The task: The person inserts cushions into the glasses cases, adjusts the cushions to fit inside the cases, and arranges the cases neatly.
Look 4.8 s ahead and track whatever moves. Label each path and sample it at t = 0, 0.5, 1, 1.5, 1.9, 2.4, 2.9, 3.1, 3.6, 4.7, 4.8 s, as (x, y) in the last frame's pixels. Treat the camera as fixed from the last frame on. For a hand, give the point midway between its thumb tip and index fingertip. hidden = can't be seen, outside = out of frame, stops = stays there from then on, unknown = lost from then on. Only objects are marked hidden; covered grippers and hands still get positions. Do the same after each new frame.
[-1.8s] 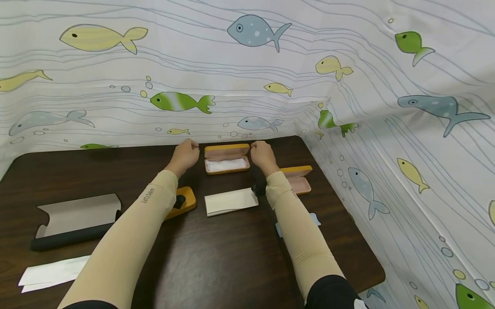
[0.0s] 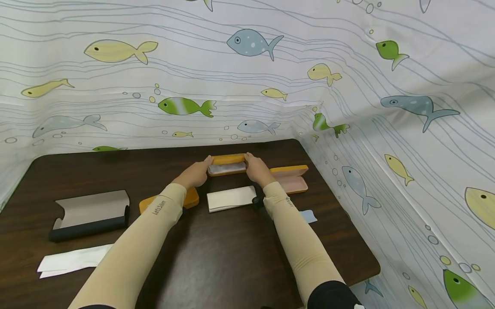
folded cream cloth: (231, 199) (231, 199) (231, 199) (232, 196) (232, 188) (231, 187) (227, 188) stops
left hand: (203, 165) (203, 171) (211, 177) (212, 181) (212, 177) (209, 177) (182, 174) (167, 179) (123, 198) (38, 247) (35, 249)
right hand: (242, 161) (241, 167) (237, 169) (237, 178) (236, 174) (236, 173) (225, 171) (208, 174) (164, 195) (107, 243) (106, 243)

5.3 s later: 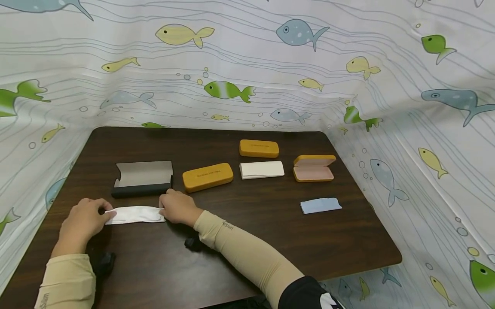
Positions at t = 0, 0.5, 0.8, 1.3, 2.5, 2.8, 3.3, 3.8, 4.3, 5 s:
folded white cloth: (135, 215) (139, 207) (140, 203) (142, 194) (143, 178) (142, 180) (143, 180) stops
left hand: (104, 213) (107, 209) (107, 207) (111, 194) (114, 172) (112, 175) (114, 176) (117, 177) (107, 170) (109, 168)
right hand: (154, 213) (158, 206) (160, 199) (160, 188) (159, 174) (157, 175) (157, 175) (154, 180) (159, 164) (159, 167)

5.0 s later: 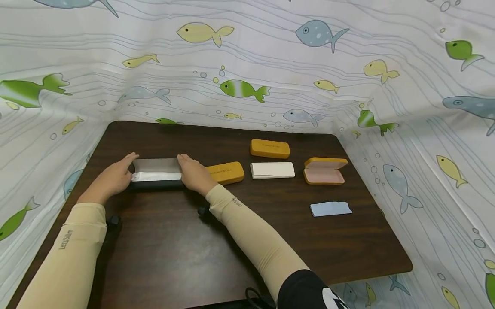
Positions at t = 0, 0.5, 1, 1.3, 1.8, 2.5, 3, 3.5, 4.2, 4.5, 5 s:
black glasses case: (157, 178) (155, 183) (155, 185) (155, 186) (155, 187) (156, 185) (157, 184) (163, 184) (153, 185) stops
left hand: (125, 163) (131, 168) (129, 176) (129, 179) (131, 189) (133, 192) (134, 191) (136, 186) (186, 178) (213, 182) (253, 191)
right hand: (174, 163) (174, 168) (173, 172) (173, 177) (171, 190) (172, 190) (173, 189) (181, 186) (235, 182) (258, 183) (288, 184)

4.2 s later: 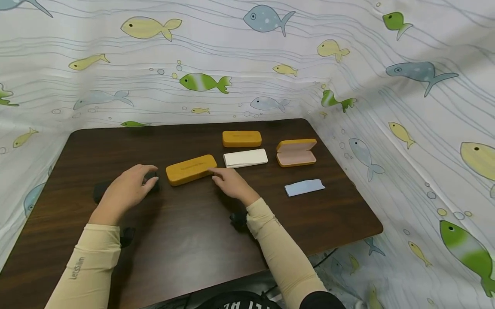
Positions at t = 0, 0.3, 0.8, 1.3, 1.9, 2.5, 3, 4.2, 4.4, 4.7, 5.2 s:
light blue cloth: (305, 187) (305, 187) (305, 187) (305, 187) (305, 187) (305, 186) (306, 185) (299, 170) (299, 167) (298, 162) (296, 156)
left hand: (151, 176) (181, 176) (224, 181) (253, 183) (276, 187) (284, 186) (284, 188) (279, 168) (278, 164) (277, 158) (275, 151)
right hand: (205, 174) (229, 173) (259, 171) (288, 175) (310, 180) (312, 184) (312, 184) (310, 165) (311, 162) (311, 158) (308, 153)

